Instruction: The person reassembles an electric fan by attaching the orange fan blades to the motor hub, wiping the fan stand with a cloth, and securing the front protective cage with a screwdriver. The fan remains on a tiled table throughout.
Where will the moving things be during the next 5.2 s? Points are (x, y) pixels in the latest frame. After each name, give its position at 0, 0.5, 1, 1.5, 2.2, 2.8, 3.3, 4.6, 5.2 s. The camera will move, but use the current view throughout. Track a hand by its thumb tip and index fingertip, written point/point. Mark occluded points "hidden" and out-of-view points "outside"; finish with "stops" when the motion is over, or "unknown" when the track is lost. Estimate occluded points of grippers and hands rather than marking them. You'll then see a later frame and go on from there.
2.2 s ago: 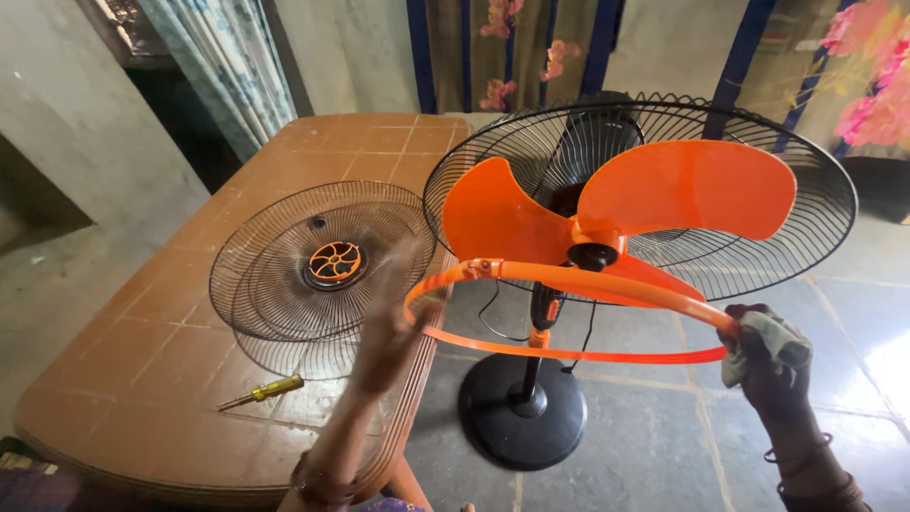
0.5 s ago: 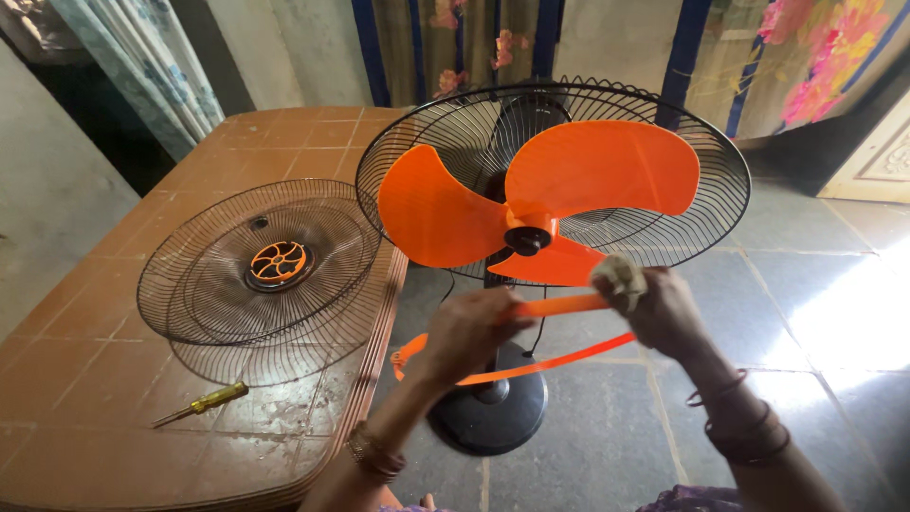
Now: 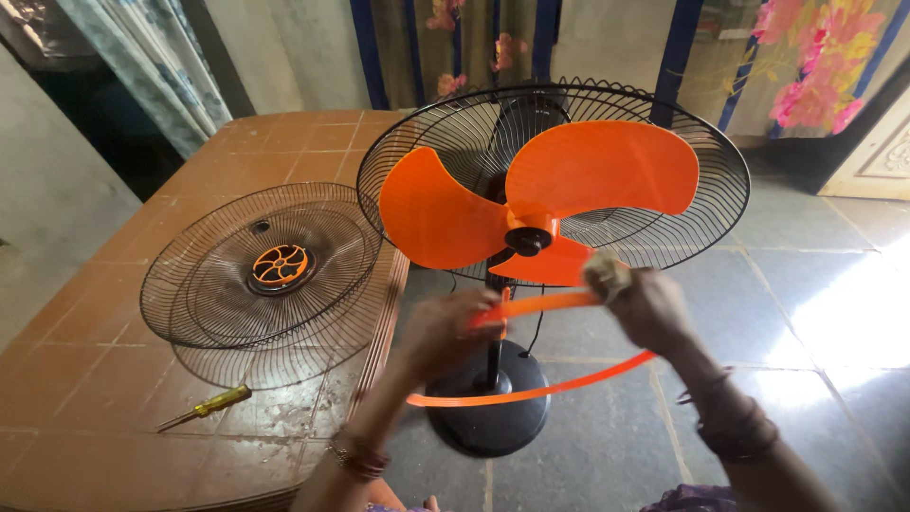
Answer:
orange plastic fan rim ring: (526, 350) (536, 338) (516, 355) (528, 338) (513, 351) (531, 363) (523, 376) (490, 353) (553, 397)
pale green cloth: (604, 276) (663, 257) (569, 282) (678, 253) (628, 263) (599, 279) (615, 289) (569, 308) (315, 277)
left hand: (504, 330)/(493, 314) (450, 313)/(439, 308) (551, 326)/(535, 302) (409, 312)/(408, 305) (477, 323)/(461, 311) (516, 331)/(504, 308) (519, 327)/(505, 312) (541, 335)/(540, 316) (521, 332)/(525, 324)
right hand: (593, 285)/(596, 282) (634, 270)/(640, 273) (563, 292)/(586, 302) (672, 296)/(649, 268) (617, 296)/(610, 268) (589, 295)/(598, 294) (609, 251)/(600, 263) (552, 296)/(560, 283) (316, 282)/(304, 255)

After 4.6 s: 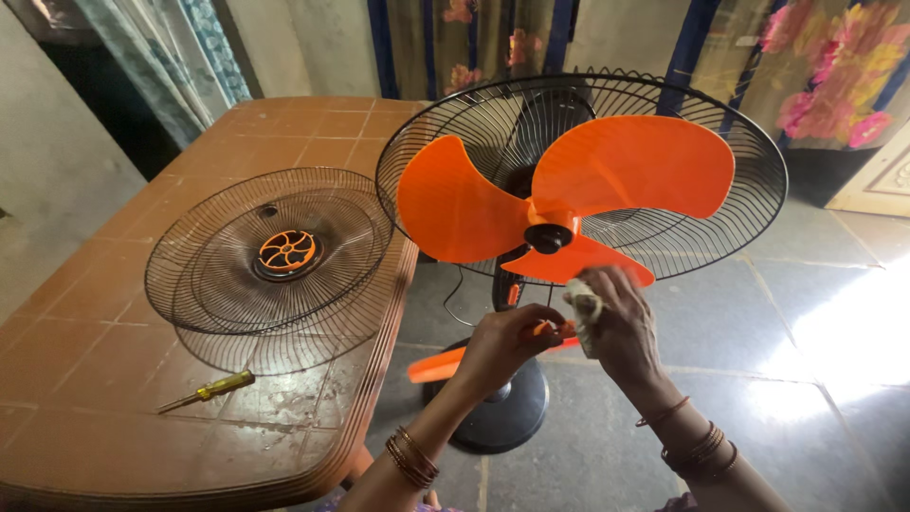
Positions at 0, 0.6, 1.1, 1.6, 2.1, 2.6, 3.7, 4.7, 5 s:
orange plastic fan rim ring: (505, 353) (565, 400) (546, 365) (577, 367) (564, 354) (583, 377) (443, 379) (541, 375) (553, 388)
pale green cloth: (584, 310) (328, 269) (301, 293) stops
yellow-handled screwdriver: (209, 391) (209, 391) (188, 395) (263, 393) (600, 303) (618, 335) (606, 326) (588, 329) (596, 330)
left hand: (558, 337)/(557, 318) (534, 333)/(538, 325) (531, 334)/(536, 325) (533, 334)/(537, 315) (516, 339)/(524, 318) (498, 348)/(506, 321) (486, 298)/(477, 290) (512, 317)/(515, 299) (515, 318)/(517, 300)
right hand: (571, 298)/(579, 285) (330, 273)/(320, 246) (232, 413)/(216, 414) (291, 384)/(282, 386) (666, 315)/(663, 297) (667, 353)/(663, 331) (647, 338)/(648, 320) (621, 349)/(621, 331) (628, 351)/(629, 333)

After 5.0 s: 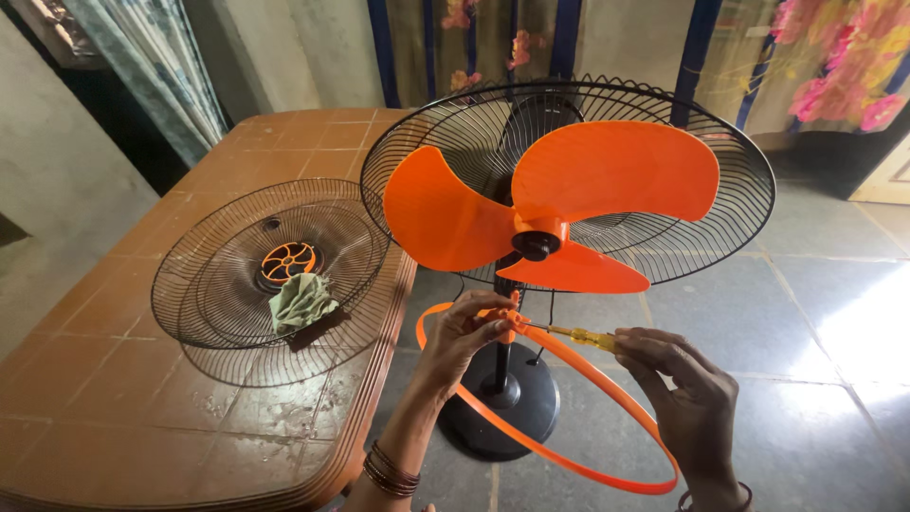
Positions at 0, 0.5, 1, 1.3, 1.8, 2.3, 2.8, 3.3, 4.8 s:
orange plastic fan rim ring: (547, 395) (545, 371) (543, 368) (539, 366) (528, 366) (530, 380) (528, 372) (536, 380) (533, 378)
left hand: (508, 324)/(511, 306) (510, 328)/(513, 312) (513, 331)/(518, 313) (516, 336)/(521, 311) (505, 333)/(511, 314) (503, 333)/(499, 306) (500, 331)/(485, 319) stops
right hand: (622, 357)/(623, 339) (619, 359)/(619, 341) (623, 353)/(624, 339) (629, 348)/(621, 345) (603, 366)/(595, 331) (624, 360)/(628, 335) (618, 359)/(623, 358) (626, 361)/(635, 338) (630, 366)/(635, 345)

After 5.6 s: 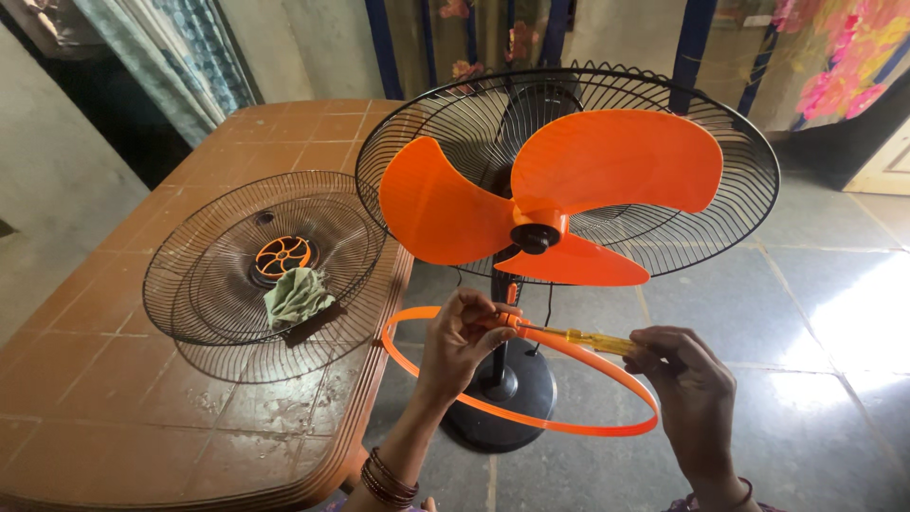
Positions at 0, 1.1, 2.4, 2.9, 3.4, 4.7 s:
orange plastic fan rim ring: (520, 370) (526, 369) (548, 386) (552, 386) (552, 387) (528, 365)
yellow-handled screwdriver: (583, 338) (590, 339) (584, 333) (585, 332) (586, 339) (335, 357)
left hand: (509, 328)/(492, 310) (512, 326)/(494, 308) (490, 314)/(497, 301) (488, 314)/(495, 299) (489, 313)/(494, 299) (531, 329)/(530, 316)
right hand: (638, 351)/(638, 335) (647, 355)/(650, 332) (620, 360)/(624, 345) (624, 354)/(626, 339) (618, 357)/(628, 340) (356, 344)/(360, 332)

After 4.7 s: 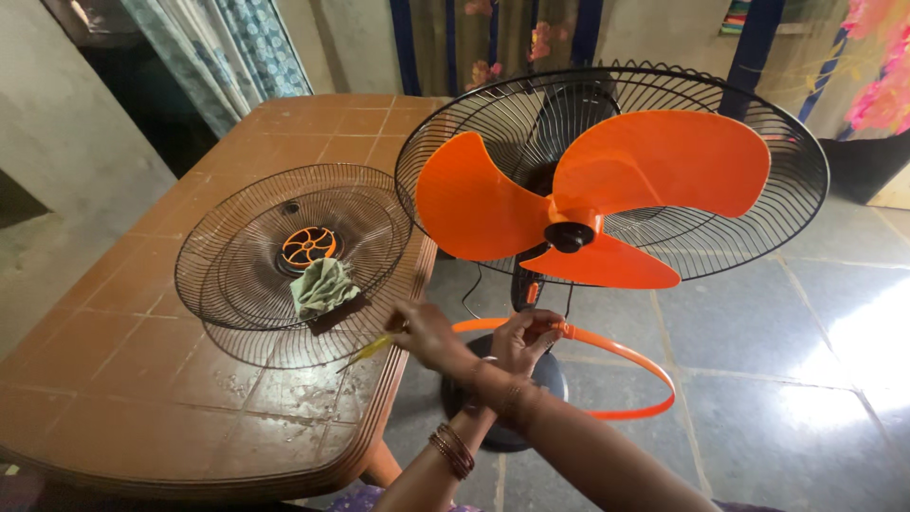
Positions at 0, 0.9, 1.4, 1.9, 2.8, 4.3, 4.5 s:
orange plastic fan rim ring: (555, 368) (533, 367) (596, 357) (590, 338) (616, 201) (596, 196) (604, 192)
yellow-handled screwdriver: (370, 348) (351, 353) stops
left hand: (559, 333)/(558, 319) (547, 331)/(542, 305) (505, 308)/(507, 298) (469, 284)/(464, 279) (436, 111)/(428, 102) (403, 146)/(404, 124) (398, 164)/(399, 147)
right hand: (383, 337)/(387, 325) (574, 339)/(578, 315) (648, 308)/(647, 284) (716, 294)/(714, 267) (834, 134)/(844, 118) (805, 153)/(813, 137) (812, 160)/(824, 142)

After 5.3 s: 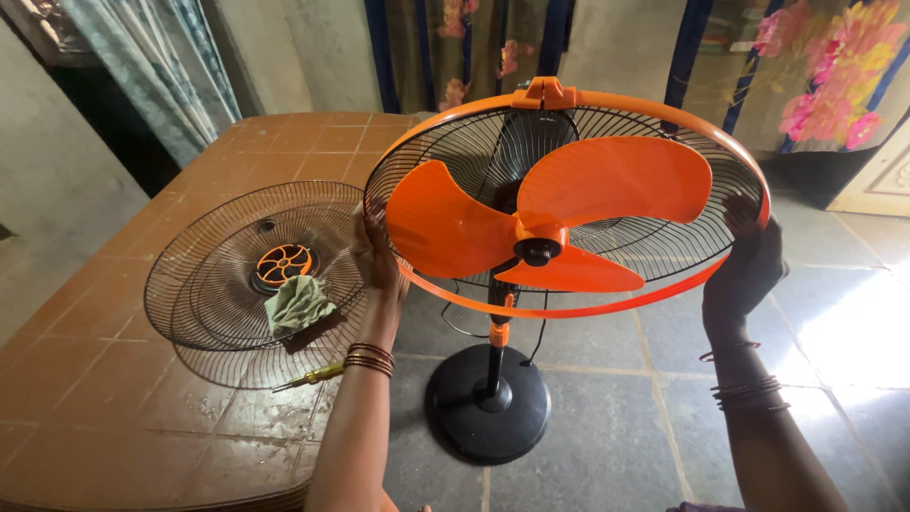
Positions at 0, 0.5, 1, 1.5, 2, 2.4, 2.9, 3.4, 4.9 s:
right hand: (751, 219)/(744, 201) (750, 208)/(743, 199) (720, 223)/(720, 217) (635, 299)/(630, 289) (630, 294)/(627, 284) (637, 294)/(631, 286) (638, 289)/(628, 287) (642, 285)/(632, 284) (734, 228)/(736, 228)

